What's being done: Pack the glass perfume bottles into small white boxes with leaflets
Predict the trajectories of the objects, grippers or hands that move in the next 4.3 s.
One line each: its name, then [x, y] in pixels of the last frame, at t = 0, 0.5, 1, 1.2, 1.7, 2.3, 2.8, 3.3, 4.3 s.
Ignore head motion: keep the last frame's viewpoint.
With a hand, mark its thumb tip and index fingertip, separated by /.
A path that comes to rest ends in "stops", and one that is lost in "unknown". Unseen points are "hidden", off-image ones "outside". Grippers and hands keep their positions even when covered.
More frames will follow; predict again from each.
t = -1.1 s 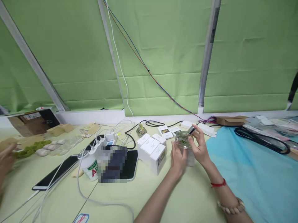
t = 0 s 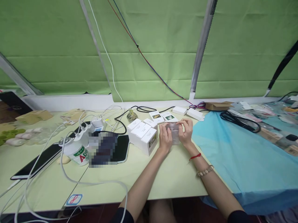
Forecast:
left hand: [168, 128]/[169, 125] [167, 127]/[163, 122] [166, 126]/[169, 123] [165, 125]/[168, 123] [167, 125]/[169, 129] [168, 126]/[168, 124] [171, 129]/[172, 128] [171, 133]/[173, 130] [171, 134]/[170, 128]
right hand: [181, 125]/[177, 125] [179, 126]/[176, 125] [176, 124]/[177, 124] [179, 124]/[178, 122] [181, 124]/[179, 122] [177, 124]/[174, 120] [180, 127]/[177, 121] [179, 128]/[174, 126] [173, 131]/[175, 124]

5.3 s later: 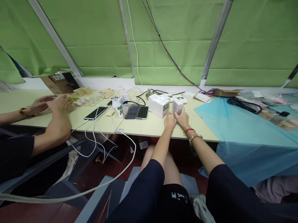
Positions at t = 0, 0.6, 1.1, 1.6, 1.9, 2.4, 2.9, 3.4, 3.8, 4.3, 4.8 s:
small white perfume box with picture: [178, 107] [175, 110] [171, 109] [164, 110] [165, 108] [164, 108] [160, 108] [161, 108] [161, 108] [159, 110] [159, 110]
left hand: [174, 116]/[174, 116] [172, 120]/[171, 120] [172, 115]/[168, 110] [168, 115]/[161, 112] [169, 116]/[156, 110] [165, 115]/[156, 109] [163, 113]/[154, 108] [161, 114]/[154, 112] [164, 113]/[159, 109] [171, 118]/[171, 118] [172, 119]/[172, 121]
right hand: [176, 113]/[182, 108] [172, 117]/[178, 113] [171, 119]/[174, 110] [171, 120]/[169, 116] [170, 119]/[176, 112] [172, 118]/[171, 110] [168, 120]/[168, 120] [174, 117]/[173, 118] [174, 118]/[173, 118] [176, 117]/[175, 116] [176, 117]/[176, 118]

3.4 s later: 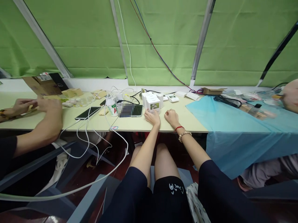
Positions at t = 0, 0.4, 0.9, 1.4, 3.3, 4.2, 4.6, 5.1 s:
glass perfume bottle with gold cap: hidden hidden hidden hidden [141, 93] [151, 82] [167, 97] [163, 100]
left hand: [154, 111]/[148, 109] [157, 109]/[152, 105] [164, 114]/[164, 115] [165, 116]/[166, 118] unknown
right hand: [167, 114]/[166, 115] [167, 114]/[166, 115] [168, 113]/[167, 113] [169, 113]/[169, 115] [143, 93]/[141, 91] [151, 83]/[154, 84] [166, 95]/[168, 97] [162, 101]/[162, 99]

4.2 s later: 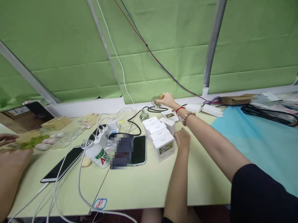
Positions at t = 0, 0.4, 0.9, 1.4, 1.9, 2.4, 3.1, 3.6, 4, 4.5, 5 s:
glass perfume bottle with gold cap: [157, 101] [183, 121] [177, 125] [175, 131] stops
white folded cardboard box insert: [212, 110] [212, 110] [212, 110] [212, 110] [210, 109] [206, 109] [194, 132] [195, 132] [192, 125] [193, 127] [195, 123]
left hand: [183, 132]/[182, 131] [191, 135]/[190, 138] [189, 133]/[189, 136] [190, 131]/[191, 131] [197, 139]/[197, 140] [196, 139]/[197, 141] unknown
right hand: [157, 102]/[160, 102] [181, 118]/[185, 120] [177, 127]/[175, 123] [191, 117]/[187, 116] [214, 117]/[211, 111] [208, 117]/[207, 112] [206, 121]/[207, 118] [204, 119]/[201, 119] [200, 123]/[197, 122] [200, 122]/[200, 122] [195, 122]/[200, 115]

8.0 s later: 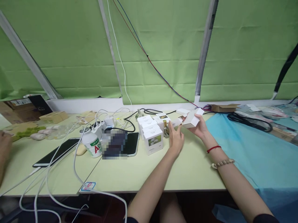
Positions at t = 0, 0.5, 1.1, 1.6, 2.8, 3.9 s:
white folded cardboard box insert: [192, 119] [198, 117] [195, 117] [197, 115] [192, 116] [192, 116]
small white perfume box with green picture: [176, 123] [182, 128] [180, 126] [182, 128] stops
right hand: [194, 115]/[189, 114] [205, 111]/[194, 112] [203, 111]/[192, 111] [206, 112]/[199, 111] [193, 113]/[203, 104] [191, 115]/[203, 103]

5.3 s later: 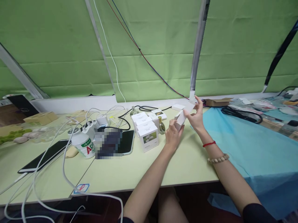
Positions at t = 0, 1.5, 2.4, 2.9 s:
white folded cardboard box insert: [185, 113] [176, 115] [174, 120] [174, 119]
small white perfume box with green picture: [178, 126] [177, 134] [176, 132] [175, 132]
left hand: [182, 125]/[175, 121] [170, 119]/[168, 110] [168, 121]/[166, 119] [166, 121]/[164, 117]
right hand: [184, 111]/[195, 98] [173, 121]/[181, 105] [181, 120]/[185, 114] [180, 122]/[183, 114]

